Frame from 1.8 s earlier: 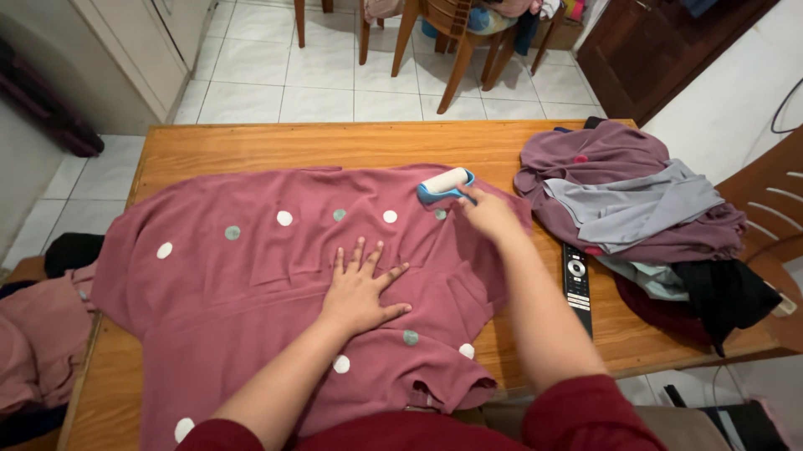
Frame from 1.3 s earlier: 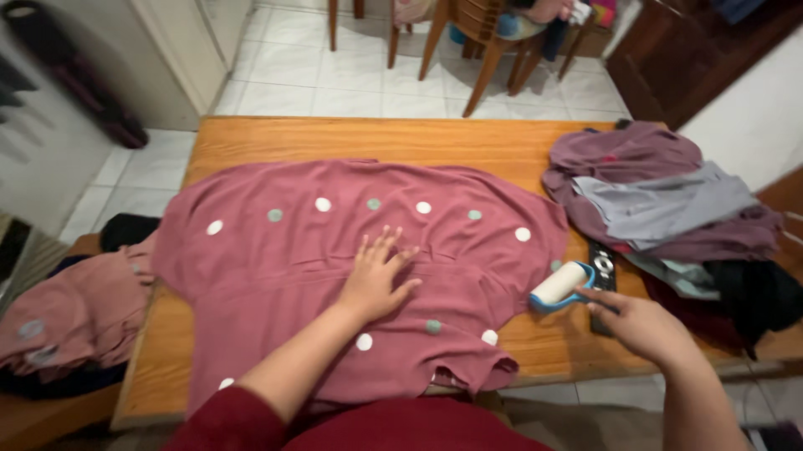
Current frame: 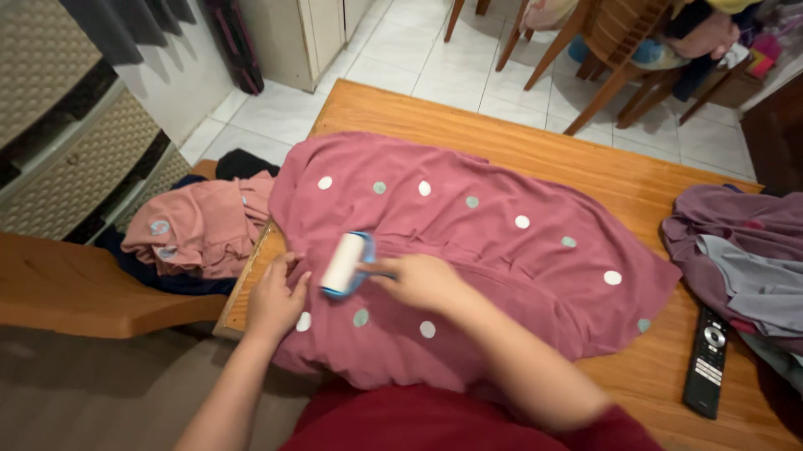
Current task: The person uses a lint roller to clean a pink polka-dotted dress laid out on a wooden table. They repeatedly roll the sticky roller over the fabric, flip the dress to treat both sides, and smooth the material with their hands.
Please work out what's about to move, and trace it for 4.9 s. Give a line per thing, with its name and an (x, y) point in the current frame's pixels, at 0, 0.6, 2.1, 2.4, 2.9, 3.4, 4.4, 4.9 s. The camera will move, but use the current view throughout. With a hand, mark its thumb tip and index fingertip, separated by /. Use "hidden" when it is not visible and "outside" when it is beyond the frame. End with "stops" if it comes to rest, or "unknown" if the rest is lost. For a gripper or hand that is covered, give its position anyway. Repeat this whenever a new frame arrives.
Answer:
pink polka-dotted dress: (458, 257) (458, 257) (458, 257) (458, 257) (437, 274) (431, 312) (442, 320) (437, 305)
blue-handled lint roller: (354, 266) (573, 348) (524, 291) (632, 354) (528, 324) (628, 380) (619, 301) (473, 274)
left hand: (304, 275)/(294, 255) (305, 271)/(281, 245) (445, 326)/(420, 248) (432, 295)/(415, 247) (261, 314)/(260, 275) (288, 276)/(304, 270) (394, 290)/(387, 254) (400, 263)/(403, 230)
right hand: (378, 283)/(362, 267) (603, 372)/(586, 352) (547, 311)/(537, 294) (659, 389)/(653, 366) (562, 359)/(555, 330) (641, 401)/(623, 374) (617, 342)/(636, 319) (503, 294)/(494, 266)

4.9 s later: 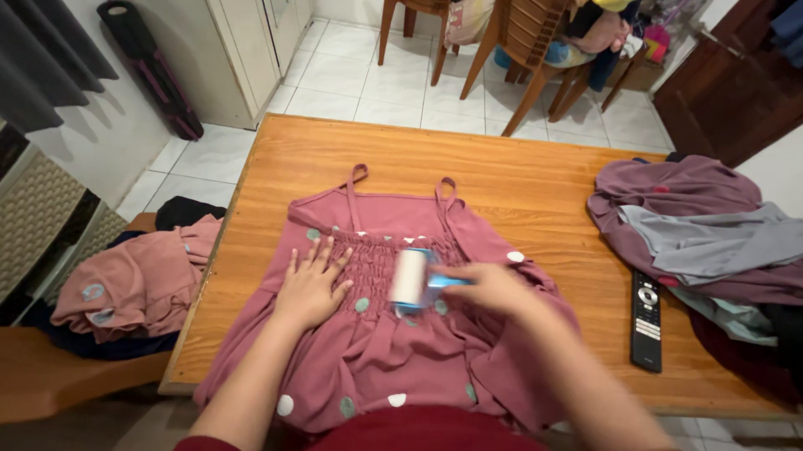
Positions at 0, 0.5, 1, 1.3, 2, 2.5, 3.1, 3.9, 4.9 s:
pink polka-dotted dress: (389, 319) (389, 319) (389, 319) (389, 319) (400, 310) (407, 301) stops
blue-handled lint roller: (420, 281) (420, 271) (517, 297) (543, 275) (513, 170) (401, 202) (361, 252) (382, 288) (300, 229)
left hand: (349, 283)/(347, 250) (341, 278)/(347, 247) (339, 278)/(337, 246) (447, 298)/(432, 253) (368, 255)/(351, 215) (340, 236)/(324, 200) (339, 236)/(325, 206) (299, 323)/(244, 270) (302, 320)/(268, 272)
right hand: (451, 294)/(439, 269) (445, 285)/(437, 262) (539, 314)/(532, 287) (552, 292)/(547, 304) (512, 196)/(522, 195) (424, 209)/(420, 200) (386, 260)/(375, 244) (411, 300)/(400, 278) (314, 241)/(308, 223)

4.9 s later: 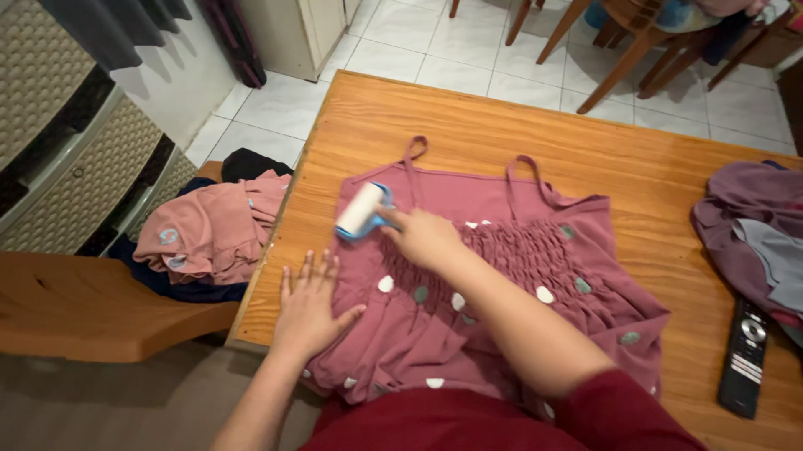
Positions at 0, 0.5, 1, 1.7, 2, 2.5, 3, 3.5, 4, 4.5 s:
pink polka-dotted dress: (477, 294) (477, 294) (477, 294) (470, 307) (475, 298) (481, 265) (502, 274) stops
blue-handled lint roller: (368, 214) (567, 296) (455, 260) (662, 313) (569, 331) (728, 325) (575, 251) (662, 338) (648, 276) (583, 279)
left hand: (362, 307)/(331, 254) (364, 309)/(331, 254) (416, 279)/(413, 242) (501, 273)/(501, 243) (547, 286)/(555, 251) (510, 224)/(519, 188) (543, 306)/(542, 290) (545, 284)/(555, 225) (546, 282)/(553, 214) (456, 280)/(446, 244)
right hand: (381, 229)/(375, 207) (596, 315)/(582, 288) (479, 277)/(468, 251) (642, 351)/(649, 341) (585, 380)/(595, 360) (707, 356)/(717, 363) (587, 284)/(588, 258) (698, 376)/(690, 352) (677, 302)/(671, 283) (618, 308)/(608, 285)

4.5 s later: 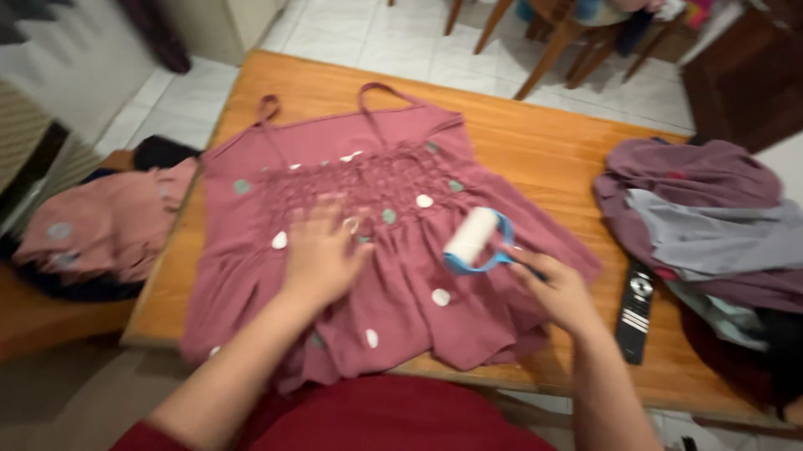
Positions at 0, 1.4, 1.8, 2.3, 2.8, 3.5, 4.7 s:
pink polka-dotted dress: (370, 244) (370, 244) (370, 244) (370, 244) (370, 244) (370, 244) (402, 254)
blue-handled lint roller: (483, 246) (394, 280) (212, 261) (429, 299) (293, 182) (413, 240) (509, 325)
left hand: (366, 254)/(356, 219) (219, 297)/(189, 271) (199, 301)/(188, 274) (250, 268)/(231, 238) (316, 267)/(259, 207) (316, 261)/(279, 210) (349, 321)/(340, 320)
right hand: (513, 270)/(505, 249) (427, 296)/(409, 277) (238, 275)/(221, 258) (454, 316)/(443, 296) (308, 196)/(303, 179) (430, 260)/(424, 237) (536, 357)/(536, 346)

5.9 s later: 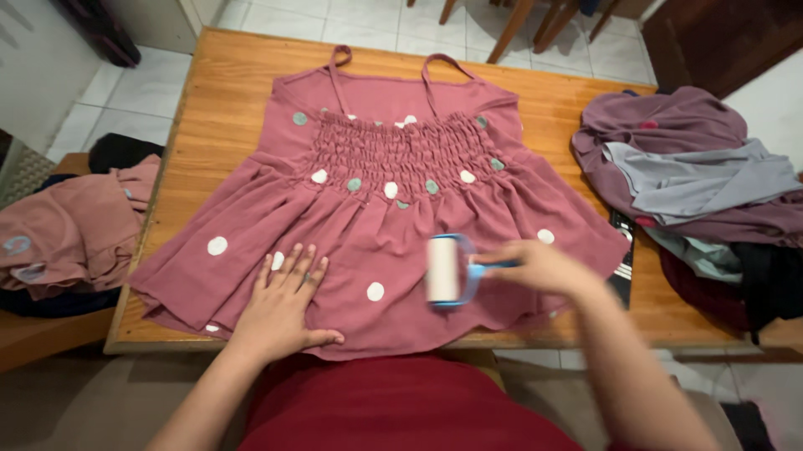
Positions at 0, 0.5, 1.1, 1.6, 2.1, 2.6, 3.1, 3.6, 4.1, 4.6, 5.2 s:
blue-handled lint roller: (454, 269) (470, 255) (421, 140) (489, 242) (433, 122) (519, 249) (472, 126) (545, 262) (304, 191) (374, 199) (364, 180)
left hand: (341, 340)/(324, 253) (322, 336)/(302, 259) (401, 217)/(380, 161) (404, 222)/(384, 165) (402, 221)/(383, 166) (443, 215)/(419, 160) (445, 228)/(432, 173) (366, 220)/(368, 191) (270, 245)/(260, 221) (269, 245)/(263, 230) (267, 241)/(258, 231)
right hand: (489, 281)/(473, 261) (501, 265)/(489, 249) (429, 161)/(426, 144) (505, 274)/(498, 245) (443, 141)/(442, 125) (532, 279)/(529, 257) (479, 140)/(480, 126) (566, 276)/(558, 261) (325, 206)/(314, 180) (400, 216)/(391, 193) (390, 194)/(381, 171)

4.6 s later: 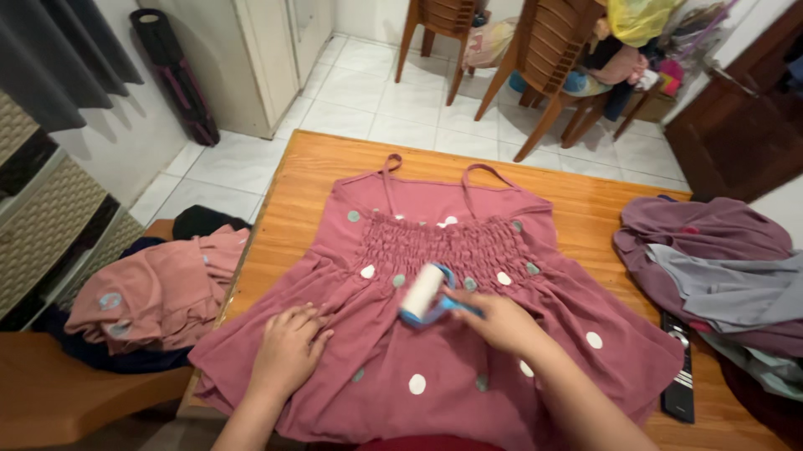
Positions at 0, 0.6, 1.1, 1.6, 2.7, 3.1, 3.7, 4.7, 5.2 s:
pink polka-dotted dress: (439, 307) (439, 307) (439, 307) (439, 307) (439, 307) (439, 307) (429, 298) (465, 206) (439, 294)
blue-handled lint roller: (432, 297) (423, 277) (460, 267) (492, 281) (556, 347) (492, 222) (574, 316) (761, 156) (593, 327)
left hand: (329, 334)/(325, 318) (329, 330)/(321, 319) (406, 283)/(388, 243) (389, 283)/(366, 244) (453, 298)/(438, 251) (451, 292)/(434, 247) (390, 235)/(372, 225) (298, 180)/(274, 190) (310, 377)/(309, 364)
right hand: (457, 316)/(448, 292) (447, 293)/(439, 269) (481, 285)/(475, 265) (513, 301)/(507, 280) (574, 372)/(574, 344) (502, 230)/(505, 216) (591, 340)/(598, 305) (677, 206)/(690, 178) (601, 374)/(597, 365)

